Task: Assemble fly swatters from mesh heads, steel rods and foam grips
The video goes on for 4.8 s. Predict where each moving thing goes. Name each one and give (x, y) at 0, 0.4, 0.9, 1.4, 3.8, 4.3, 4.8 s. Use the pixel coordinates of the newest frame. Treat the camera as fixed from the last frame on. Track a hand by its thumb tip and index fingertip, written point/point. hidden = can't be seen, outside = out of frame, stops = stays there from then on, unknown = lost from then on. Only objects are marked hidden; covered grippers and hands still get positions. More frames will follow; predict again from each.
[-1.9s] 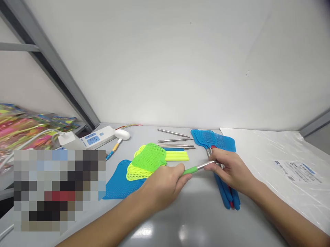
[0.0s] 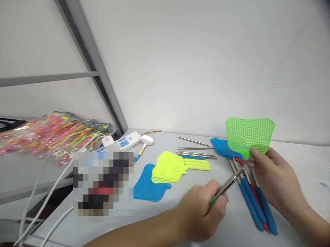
green mesh swatter head: (250, 135) (251, 148) (253, 147) (254, 147) (253, 160) (297, 142) (312, 146)
steel rod with green foam grip: (221, 192) (218, 186) (218, 184) (217, 185) (196, 224) (229, 192) (230, 191)
left hand: (225, 198)/(226, 205) (223, 189)/(224, 197) (223, 187)/(224, 195) (222, 187)/(224, 195) (231, 189)/(227, 205) (233, 195)/(228, 210) (230, 197)/(223, 210)
right hand: (253, 152)/(250, 151) (251, 158)/(247, 164) (251, 160)/(249, 173) (251, 160)/(252, 180) (241, 170)/(241, 176) (280, 147)/(298, 165) (240, 172)/(253, 201)

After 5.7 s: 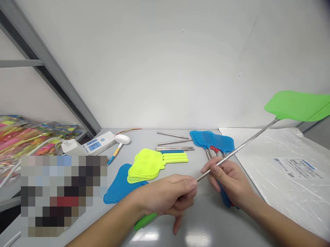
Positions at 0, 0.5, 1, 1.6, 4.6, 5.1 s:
green mesh swatter head: (299, 106) outside outside hidden (286, 147) (263, 156)
steel rod with green foam grip: (206, 174) (212, 153) (213, 142) (217, 147) (185, 166) (201, 172)
left hand: (200, 182)/(188, 199) (173, 173)/(165, 187) (154, 157)/(146, 166) (172, 157)/(164, 160) unknown
right hand: (208, 165)/(201, 174) (264, 125)/(254, 132) (267, 123)/(258, 130) (247, 134)/(232, 141) (241, 140)/(226, 139) (222, 148)/(207, 150)

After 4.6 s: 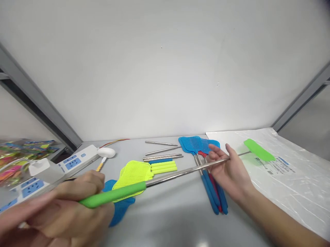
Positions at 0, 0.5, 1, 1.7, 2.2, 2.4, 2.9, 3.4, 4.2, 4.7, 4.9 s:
green mesh swatter head: (259, 150) (241, 160) (243, 158) (260, 151) (232, 140) (236, 141) (233, 142) (210, 106) (199, 144) stops
steel rod with green foam grip: (173, 176) (183, 181) (172, 176) (194, 185) (180, 173) (179, 174) (185, 177) (213, 169) (212, 185) (209, 194) (209, 194)
right hand: (224, 145)/(210, 146) (207, 155)/(193, 159) (224, 145)/(207, 148) (223, 146)/(199, 150) (230, 143)/(226, 146) (229, 145)/(223, 156) (228, 147)/(222, 168) (204, 157)/(209, 169) (207, 167)/(218, 176) (198, 154)/(210, 166) (179, 151)/(185, 157)

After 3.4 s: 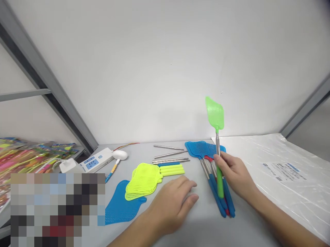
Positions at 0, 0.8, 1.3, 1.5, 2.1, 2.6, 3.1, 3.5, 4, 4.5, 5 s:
green mesh swatter head: (215, 113) (205, 148) stops
steel rod with green foam grip: (219, 168) (219, 186) (216, 192) stops
telescopic steel rod: (169, 148) (169, 148) (169, 148) (169, 148) (170, 143) (212, 143) (242, 148) (217, 162) (218, 177) (223, 174) (208, 175)
neon yellow foam grip: (173, 173) (173, 173) (173, 173) (173, 173) (173, 173) (178, 173) (189, 182) (194, 192) (184, 192) (187, 200) (189, 189)
left hand: (197, 196)/(200, 188) (190, 192)/(190, 196) (183, 185)/(182, 189) (179, 183)/(178, 182) (173, 181)/(169, 176) (173, 181)/(174, 177) (184, 190)/(190, 180) (183, 192)/(188, 193) (191, 195)/(180, 195) (197, 202)/(179, 202) (190, 193)/(188, 191)
right hand: (211, 160)/(216, 171) (214, 171)/(225, 179) (205, 158)/(217, 169) (187, 154)/(193, 160) (178, 143)/(180, 142) (219, 146)/(222, 144) (236, 147)/(228, 146) (206, 163)/(200, 158) (203, 185)/(218, 183) (225, 161)/(234, 180) (214, 155)/(225, 168)

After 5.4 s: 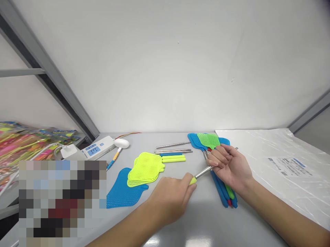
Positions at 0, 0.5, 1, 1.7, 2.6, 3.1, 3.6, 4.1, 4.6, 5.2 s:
telescopic steel rod: (211, 167) (210, 170) (203, 170) (194, 176) (192, 177) (148, 136) (147, 137) (150, 139) (190, 168) (191, 168)
neon yellow foam grip: (192, 181) (192, 182) (189, 180) (187, 177) hidden hidden hidden (153, 148) hidden hidden
neon yellow mesh swatter head: (145, 167) (145, 167) (145, 167) (145, 167) (145, 167) (145, 167) (153, 175) (206, 159) (222, 144) (220, 146)
left hand: (193, 184)/(189, 185) (195, 183)/(191, 189) (193, 182)/(188, 188) (188, 182)/(179, 184) (189, 182)/(185, 184) (147, 146)/(147, 147) (147, 146)/(147, 147) (152, 147)/(152, 151) (187, 174)/(185, 185) (187, 175)/(186, 185)
right hand: (222, 144)/(231, 158) (219, 147)/(227, 162) (215, 152)/(213, 151) (197, 178)/(203, 181) (194, 179)/(194, 177) (174, 171)/(168, 163) (156, 183)/(151, 179) (207, 158)/(204, 157) (212, 151)/(223, 166) (212, 155)/(224, 166)

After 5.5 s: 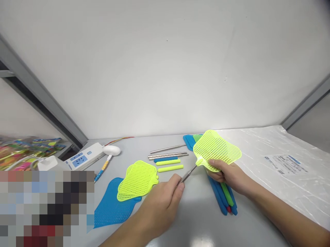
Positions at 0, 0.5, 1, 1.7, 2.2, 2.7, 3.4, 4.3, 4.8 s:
telescopic steel rod: (186, 176) (184, 177) (185, 180) (190, 183) (194, 182) (198, 180) (202, 179) (216, 167) (216, 157)
neon yellow foam grip: hidden hidden hidden hidden hidden outside outside (132, 246) (116, 233)
neon yellow mesh swatter head: (216, 150) (214, 153) (213, 156) (216, 155) (212, 170) (232, 146) (254, 131) (305, 106) (325, 94)
left hand: (183, 184)/(181, 194) (180, 185)/(179, 190) (184, 185)/(180, 197) (187, 187)/(186, 205) (196, 197)/(199, 219) (191, 195)/(186, 214) (192, 197)/(182, 214) (189, 193)/(177, 213) (175, 188)/(163, 209)
right hand: (208, 160)/(221, 172) (206, 162)/(221, 176) (207, 160)/(216, 173) (209, 161)/(213, 170) (192, 189)/(199, 211) unknown

